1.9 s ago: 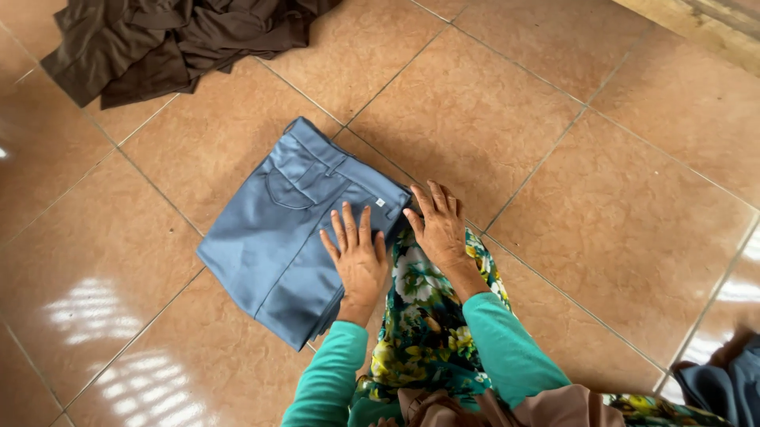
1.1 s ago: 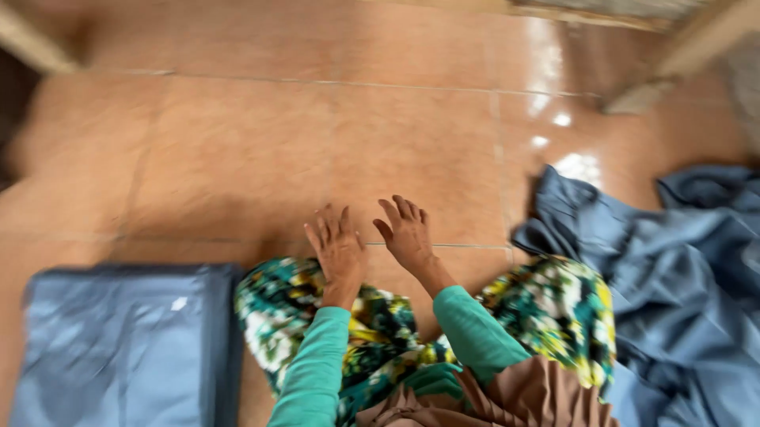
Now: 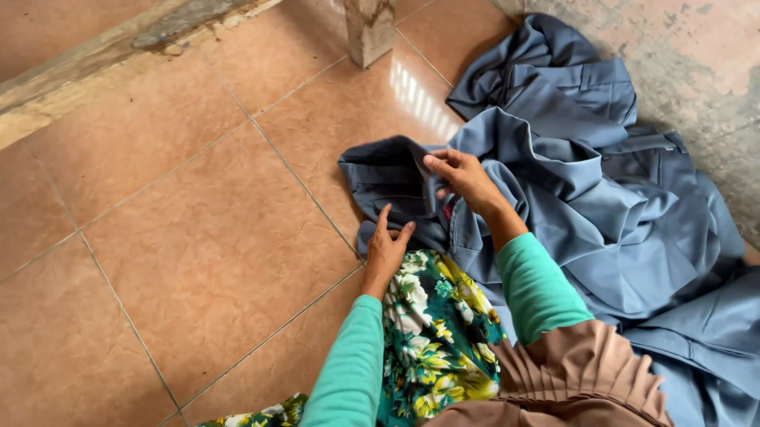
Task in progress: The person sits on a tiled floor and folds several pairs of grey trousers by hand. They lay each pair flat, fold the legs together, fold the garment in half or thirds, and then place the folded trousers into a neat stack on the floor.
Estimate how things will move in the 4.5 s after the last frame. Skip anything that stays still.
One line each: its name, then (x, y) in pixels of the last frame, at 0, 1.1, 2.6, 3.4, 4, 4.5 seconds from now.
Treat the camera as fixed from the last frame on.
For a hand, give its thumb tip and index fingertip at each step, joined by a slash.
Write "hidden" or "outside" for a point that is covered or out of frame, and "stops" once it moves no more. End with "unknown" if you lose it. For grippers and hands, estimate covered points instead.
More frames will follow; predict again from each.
grey-blue trousers: (522, 196) (529, 175) (495, 211) (410, 245) (281, 248) (246, 293)
left hand: (409, 224)/(387, 207) (374, 176)/(362, 174) (311, 204)/(297, 207) (271, 223)/(229, 218) (178, 281)/(152, 289) (112, 377)/(82, 406)
right hand: (424, 163)/(427, 162) (443, 123)/(451, 109) (362, 224)/(360, 211) (343, 257)/(340, 254) (331, 238)/(330, 236) (280, 337)/(272, 339)

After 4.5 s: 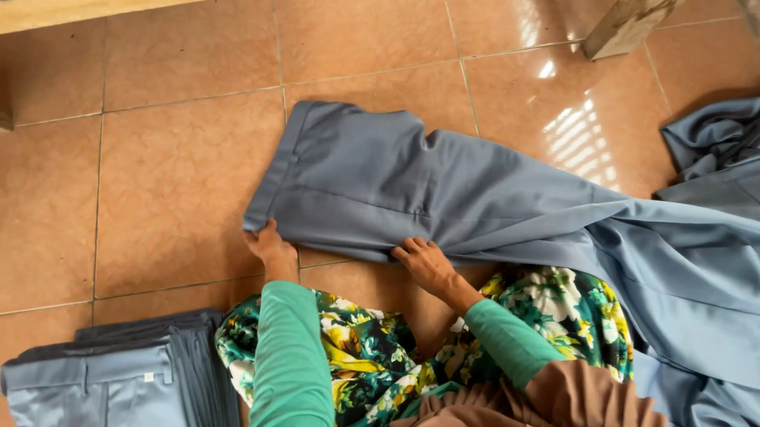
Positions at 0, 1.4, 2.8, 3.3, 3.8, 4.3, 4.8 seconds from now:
grey-blue trousers: (463, 196) (357, 197) (310, 208) stops
left hand: (273, 211)/(240, 221) (310, 243)/(328, 257) (284, 254)/(272, 250) (306, 245)/(294, 230) (298, 259)/(292, 246) (303, 259)/(300, 246) (319, 260)/(313, 250)
right hand: (405, 255)/(399, 253) (383, 237)/(382, 241) (439, 228)/(449, 235) (459, 186)/(447, 171) (481, 228)/(470, 222) (480, 253)/(482, 230) (493, 219)/(489, 200)

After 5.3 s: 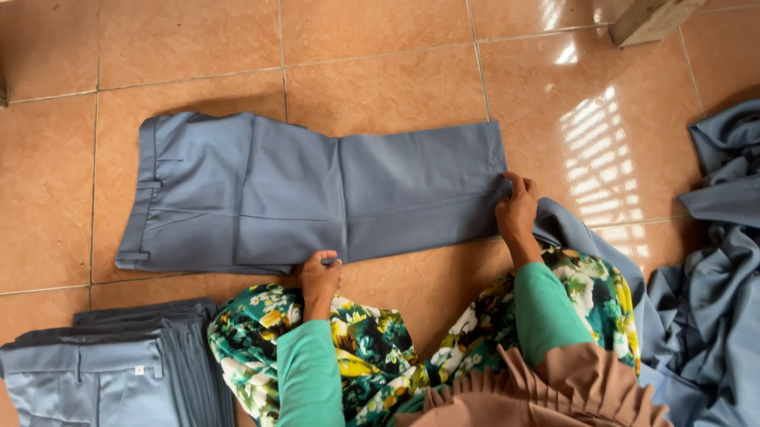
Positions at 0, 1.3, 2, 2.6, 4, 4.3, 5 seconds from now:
grey-blue trousers: (315, 193) (317, 189) (316, 193) (407, 195) (330, 195) stops
left hand: (338, 258)/(335, 253) (372, 188)/(361, 167) (369, 204)/(349, 186) (508, 207)/(497, 191) (374, 202)/(366, 180) (411, 188)/(402, 163) (369, 214)/(351, 191)
right hand: (508, 198)/(506, 174) (483, 173)/(490, 153) (494, 180)/(505, 178) (652, 138)/(628, 119) (465, 197)/(480, 175) (429, 183)/(440, 157) (487, 166)/(503, 141)

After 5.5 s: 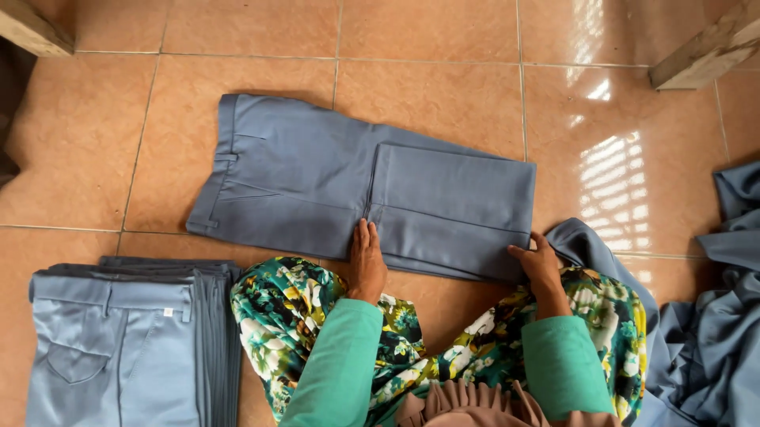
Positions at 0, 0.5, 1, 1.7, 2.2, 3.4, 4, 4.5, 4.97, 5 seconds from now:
grey-blue trousers: (362, 187) (414, 200) (440, 210) (425, 211) (422, 206) (422, 206) (422, 206) (422, 206) (421, 214) (422, 215)
left hand: (376, 253)/(371, 225) (435, 257)/(427, 235) (460, 219)/(473, 211) (355, 228)/(345, 222) (419, 232)/(417, 205) (405, 228)/(400, 203) (405, 226)/(400, 202) (378, 226)/(352, 205) (365, 237)/(335, 225) (366, 237)/(334, 225)
right hand: (508, 244)/(528, 230) (575, 207)/(576, 184) (502, 193)/(505, 170) (488, 242)/(500, 222) (447, 237)/(451, 214) (459, 173)/(476, 153) (429, 218)/(438, 190) (462, 240)/(471, 212) (445, 295)/(458, 246) (445, 296)/(459, 247)

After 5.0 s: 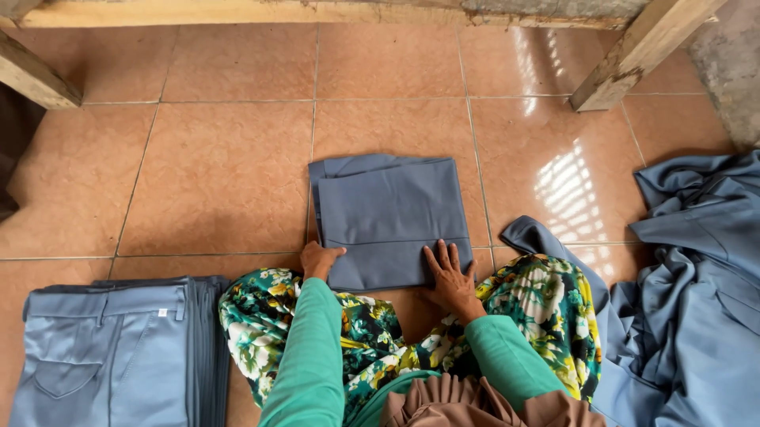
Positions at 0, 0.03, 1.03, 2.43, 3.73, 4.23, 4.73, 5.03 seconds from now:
grey-blue trousers: (389, 222) (390, 222) (362, 206) (395, 221) (391, 220) (389, 221) (406, 259) (369, 236)
left hand: (343, 251)/(314, 244) (343, 251)/(314, 243) (391, 209)/(378, 195) (330, 265)/(324, 258) (343, 264)/(330, 247) (406, 269)/(398, 282) (396, 296)/(396, 295) (318, 283)/(316, 274)
right hand: (417, 294)/(425, 248) (417, 295)/(425, 249) (411, 266)/(411, 257) (468, 248)/(469, 248) (453, 268)/(466, 262) (441, 263)/(449, 271) (465, 218)/(464, 218) (431, 179)/(439, 176)

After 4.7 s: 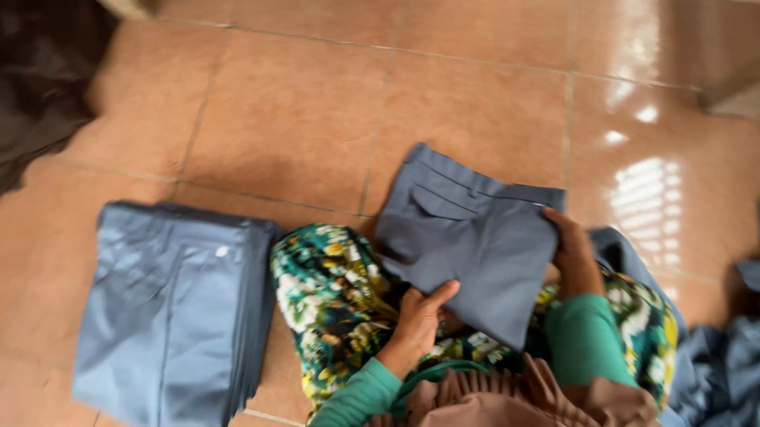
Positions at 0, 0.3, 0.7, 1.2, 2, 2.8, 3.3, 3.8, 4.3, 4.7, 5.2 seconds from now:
grey-blue trousers: (469, 243) (444, 216) (141, 273) (167, 314) (161, 306) (161, 306) (161, 306) hidden hidden hidden hidden
grey-blue trousers: (730, 374) (730, 374) (730, 374) (730, 374) (730, 374) (730, 374) (730, 374) (730, 374) (730, 374) outside outside
left hand: (456, 283)/(454, 281) (384, 256)/(381, 246) (124, 376)/(116, 371) (150, 402)/(130, 414) (204, 323)/(153, 321) (366, 215)/(339, 187) (468, 217)/(457, 180) (586, 251)/(601, 215) outside (706, 420)/(705, 404) (640, 350)/(636, 325)
right hand: (541, 211)/(538, 209) (523, 164)/(533, 162) (235, 185)/(241, 149) (244, 263)/(255, 237) (249, 259)/(252, 218) (392, 207)/(410, 177) (491, 215)/(517, 197) (614, 257)/(649, 249) outside outside outside/(724, 425)

